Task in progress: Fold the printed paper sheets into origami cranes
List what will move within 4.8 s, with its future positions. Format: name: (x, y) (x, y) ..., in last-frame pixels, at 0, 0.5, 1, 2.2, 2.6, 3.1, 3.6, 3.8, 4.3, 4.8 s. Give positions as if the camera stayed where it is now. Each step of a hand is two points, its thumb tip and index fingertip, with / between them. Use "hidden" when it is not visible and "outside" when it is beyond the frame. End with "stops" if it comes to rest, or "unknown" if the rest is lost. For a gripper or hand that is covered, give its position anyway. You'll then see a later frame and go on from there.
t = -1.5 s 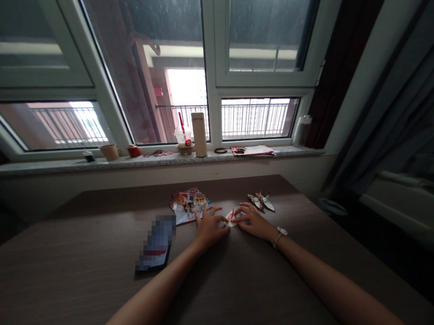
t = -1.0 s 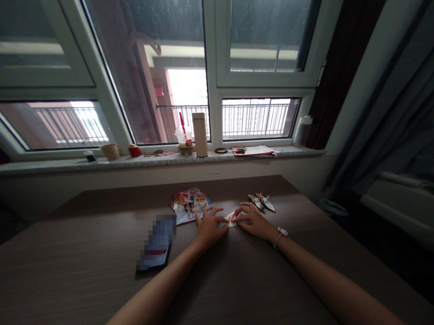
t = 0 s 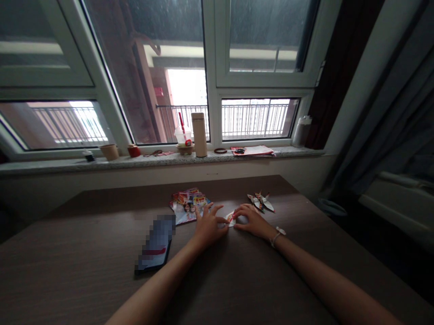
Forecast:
right hand: (234, 226)/(233, 220) (236, 218)/(232, 215) (234, 217)/(236, 218) (237, 213)/(236, 213) (236, 223)/(233, 223) (238, 220)/(236, 220) (241, 215)/(238, 214) (240, 216)/(237, 216) (236, 216)/(237, 218) (234, 224)/(238, 216)

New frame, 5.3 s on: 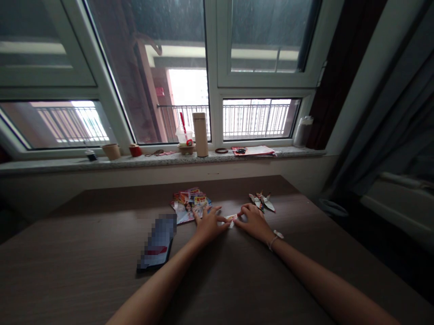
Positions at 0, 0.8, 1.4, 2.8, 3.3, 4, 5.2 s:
right hand: (234, 220)/(239, 217) (239, 213)/(241, 213) (237, 220)/(232, 220) (236, 224)/(233, 224) (233, 217)/(234, 219) (232, 217)/(235, 220) (232, 219)/(234, 215)

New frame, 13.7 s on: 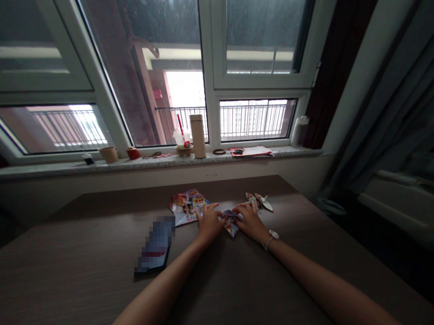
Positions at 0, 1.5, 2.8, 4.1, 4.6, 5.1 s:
left hand: (225, 218)/(224, 219) (224, 220)/(224, 219) (230, 227)/(223, 217) (234, 229)/(228, 219) (231, 226)/(224, 216) (229, 221)/(224, 215)
right hand: (235, 218)/(232, 215) (232, 221)/(231, 216) (234, 218)/(235, 219) (236, 207)/(235, 209) (235, 211)/(234, 211) (236, 216)/(236, 217)

